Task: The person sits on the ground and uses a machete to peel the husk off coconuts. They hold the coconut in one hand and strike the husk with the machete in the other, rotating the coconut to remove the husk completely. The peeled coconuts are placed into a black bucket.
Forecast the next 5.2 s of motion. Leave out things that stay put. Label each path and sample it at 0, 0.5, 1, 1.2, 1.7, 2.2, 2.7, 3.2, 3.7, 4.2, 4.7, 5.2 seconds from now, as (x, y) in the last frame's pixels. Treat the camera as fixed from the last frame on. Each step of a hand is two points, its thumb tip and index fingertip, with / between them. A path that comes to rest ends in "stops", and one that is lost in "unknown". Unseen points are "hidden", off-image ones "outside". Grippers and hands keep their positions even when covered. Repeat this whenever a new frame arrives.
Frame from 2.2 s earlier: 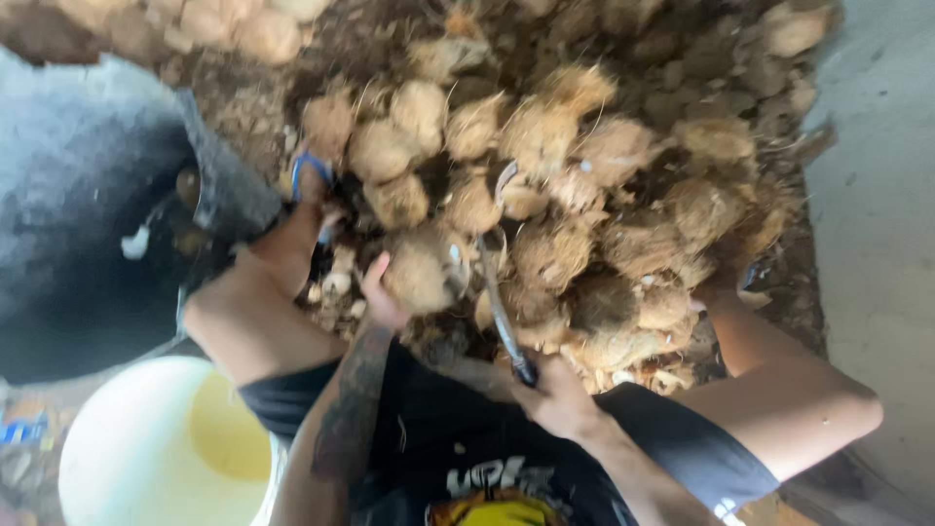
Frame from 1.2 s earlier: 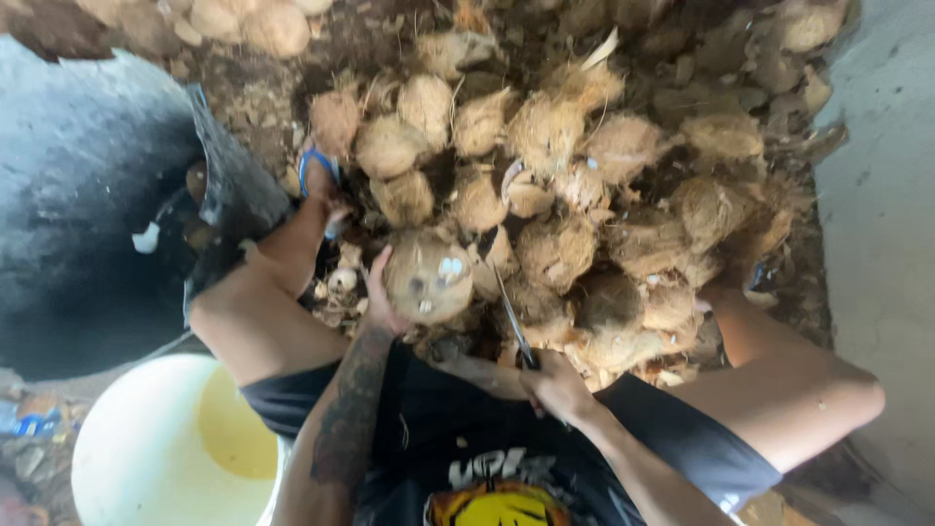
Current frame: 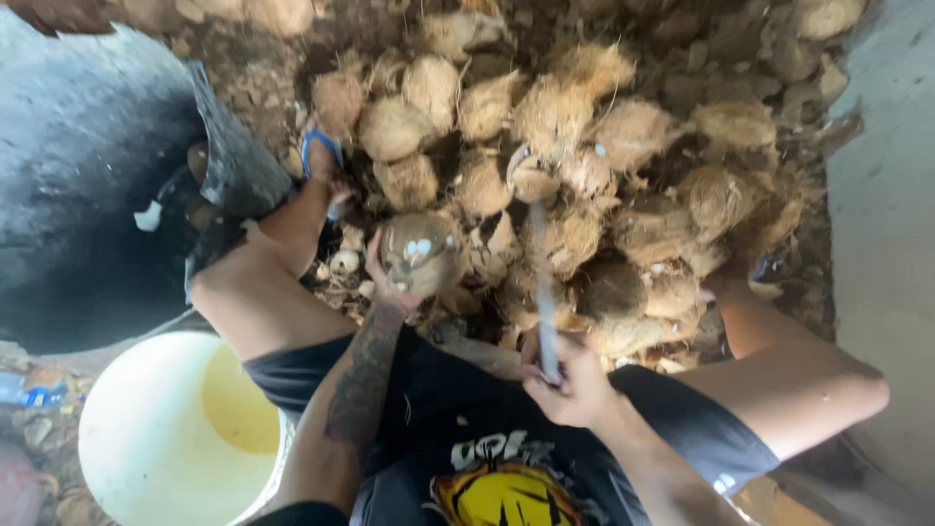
curved machete: (545, 300) (550, 289) (513, 301) (632, 309) (535, 286) (549, 294) (514, 301) (515, 313) (491, 298) (590, 316) (487, 299) (540, 325)
smooth coconut with white spots: (419, 254) (426, 250) (437, 257) (437, 256) (442, 245) (439, 247) (439, 260) (435, 255) (423, 243) (441, 259) (451, 258) (449, 249)
left hand: (375, 235)/(410, 229) (362, 231)/(414, 212) (394, 232)/(428, 224) (400, 232)/(430, 226) (406, 239)/(429, 230) (395, 227)/(425, 219) (401, 230)/(428, 227) (401, 227)/(430, 221) (383, 219)/(427, 205) (420, 234)/(436, 234) (431, 232)/(447, 227) (449, 237)/(449, 219)
right hand: (526, 367)/(531, 378) (520, 361)/(525, 347) (513, 359)/(515, 367) (532, 358)/(539, 371) (499, 367)/(509, 380) (530, 343)/(531, 357) (514, 356)/(517, 364) (504, 366)/(511, 362) (494, 358)/(504, 355) (527, 355)/(528, 362) (494, 362)/(503, 366) (533, 440)/(535, 448)

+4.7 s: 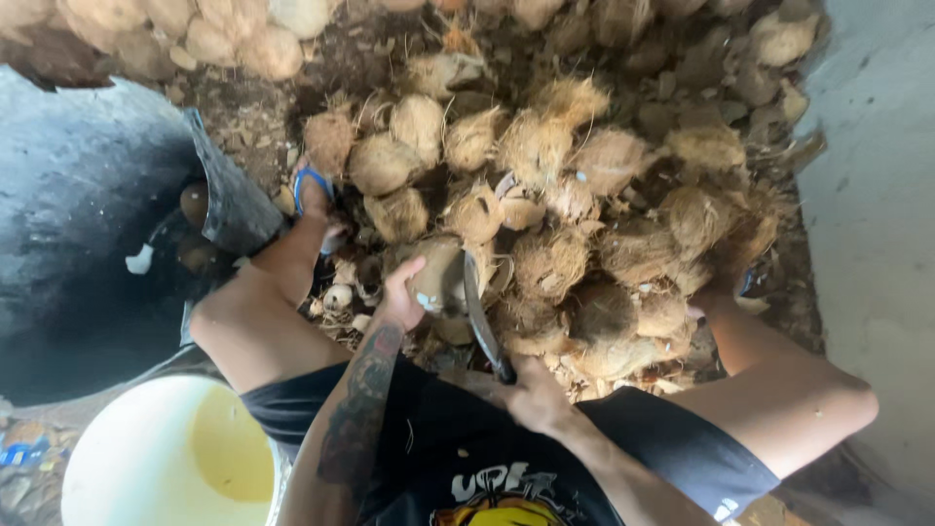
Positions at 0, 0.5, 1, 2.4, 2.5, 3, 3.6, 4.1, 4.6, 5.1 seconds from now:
curved machete: (479, 314) (532, 336) (525, 310) (560, 271) (653, 323) (536, 269) (405, 246) (175, 442) (194, 468) (244, 443)
smooth coconut with white spots: (443, 276) (439, 267) (448, 282) (450, 249) (447, 249) (446, 207) (159, 136) outside outside outside
left hand: (421, 252)/(437, 246) (439, 255)/(438, 238) (427, 254)/(446, 256) (416, 232)/(431, 228) (417, 226)/(435, 224) (409, 184)/(449, 179) (90, 129)/(120, 88) outside (9, 502)/outside (45, 519)/outside
right hand: (489, 376)/(499, 381) (530, 450)/(534, 458) (522, 378)/(528, 392) (506, 371)/(514, 365) (526, 361)/(533, 381) (518, 332)/(521, 351) (438, 362)/(435, 352) (266, 500)/(269, 505) (276, 494)/(298, 489) (307, 444)/(316, 441)

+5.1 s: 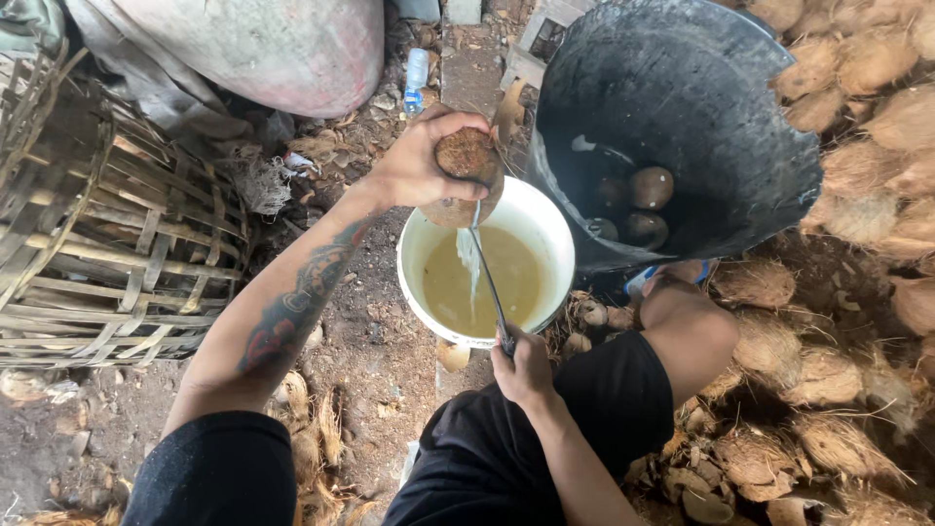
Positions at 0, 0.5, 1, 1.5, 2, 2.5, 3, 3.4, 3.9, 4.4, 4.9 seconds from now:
curved machete: (491, 289) (499, 291) (499, 291) (495, 292) (496, 299) (492, 301) (495, 298) (602, 297) outside outside outside
smooth coconut with white spots: (462, 175) (478, 175) (487, 175) (488, 177) (494, 183) (485, 190) (483, 183) (499, 149) (827, 367) (689, 441) (684, 434)
left hand: (485, 195)/(492, 127) (500, 201)/(511, 123) (505, 204)/(520, 121) (505, 209)/(524, 123) (498, 230)/(532, 150) (490, 235)/(521, 156) (489, 222)/(513, 154) (481, 107)/(500, 125) (847, 304)/(869, 343) (722, 409)/(693, 436) (705, 400)/(697, 426)
right hand: (498, 343)/(501, 350) (502, 347)/(505, 352) (499, 348)/(503, 352) (496, 349)/(499, 353) (497, 351)/(499, 355) (496, 352)/(499, 357) (496, 347)/(496, 354) (547, 354)/(553, 353) outside outside outside

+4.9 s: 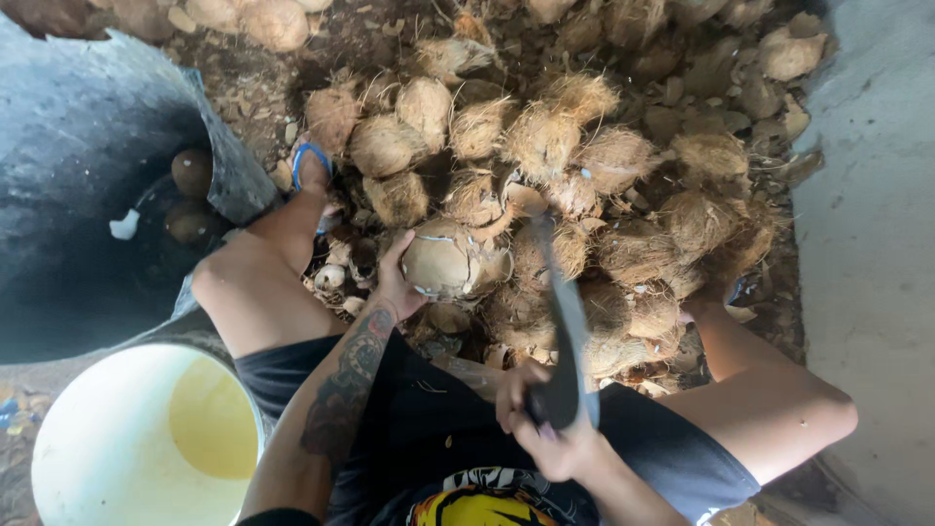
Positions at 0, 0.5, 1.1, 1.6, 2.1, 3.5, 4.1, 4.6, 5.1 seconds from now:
curved machete: (567, 329) (539, 316) (580, 326) (556, 317) (516, 327) (628, 347) (560, 438) (527, 343) (466, 327)
smooth coconut with white spots: (441, 262) (438, 267) (437, 266) (431, 272) (440, 286) (442, 304) (434, 266) stops
left hand: (411, 238)/(441, 243) (402, 240)/(439, 237) (405, 239)/(438, 240) (396, 241)/(437, 241) (402, 252)/(441, 248) (425, 266)/(453, 265) (400, 240)/(431, 239) (383, 235)/(423, 240) (396, 232)/(426, 240)
right hand: (507, 414)/(525, 413) (524, 380)/(529, 382) (533, 391)/(536, 403) (528, 370)/(534, 392) (513, 383)/(508, 379) (535, 411)/(544, 419) (508, 410)/(519, 413) (513, 389)/(523, 390) (495, 377)/(503, 345)

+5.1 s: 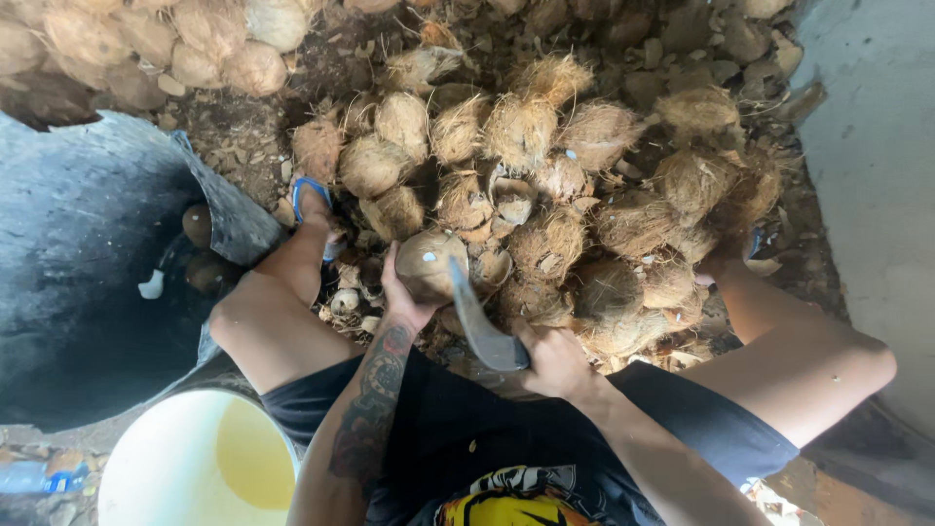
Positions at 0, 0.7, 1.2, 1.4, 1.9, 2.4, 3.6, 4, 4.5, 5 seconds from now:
curved machete: (479, 324) (590, 178) (580, 171) (585, 177) (592, 175) (485, 304) (591, 193) (546, 235) stops
smooth coconut with white spots: (432, 267) (432, 261) (427, 251) (431, 253) (437, 257) (445, 275) (449, 268) (310, 177) (139, 224) (238, 229)
left hand: (396, 243)/(428, 245) (396, 237)/(438, 237) (383, 234)/(428, 233) (383, 234)/(425, 231) (402, 229)/(432, 235) (419, 237)/(434, 249) (426, 236)/(438, 244) (227, 144)/(288, 140) (5, 253)/(105, 218) (153, 247)/(198, 238)
right hand: (515, 369)/(518, 336) (587, 232)/(607, 215) (565, 211)/(560, 204) (581, 243)/(604, 215) (586, 257)/(598, 251) (526, 365)/(517, 345) (584, 233)/(594, 224) (295, 175)/(312, 130) (125, 198)/(135, 181) (236, 203)/(250, 190)

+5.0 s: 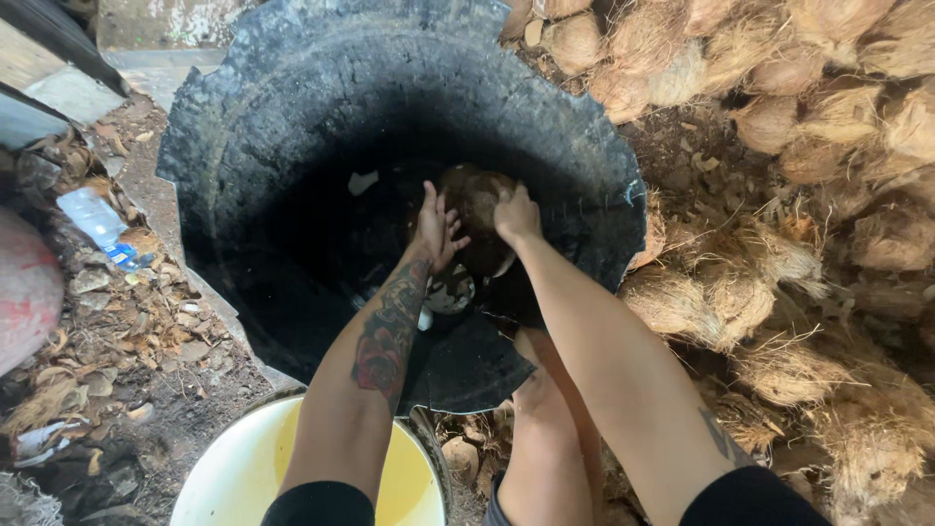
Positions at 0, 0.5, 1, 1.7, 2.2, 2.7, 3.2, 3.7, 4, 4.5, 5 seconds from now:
smooth coconut with white spots: (476, 207) (499, 213) stops
hairy brown coconut: outside outside outside outside outside outside outside (670, 483) (651, 460) (690, 484) outside
left hand: (420, 177)/(443, 187) (345, 137)/(376, 153) (690, 333)/(682, 314) outside/(753, 509) outside/(732, 477) (740, 453)/(740, 440) (692, 446)/(695, 436) (654, 429)/(642, 414) (627, 409)/(604, 390) (644, 421)/(659, 419) (674, 452)/(688, 459)
right hand: (503, 192)/(516, 184) (571, 200)/(564, 173) outside/(857, 510) outside outside outside outside outside outside outside (699, 518)/(719, 513)

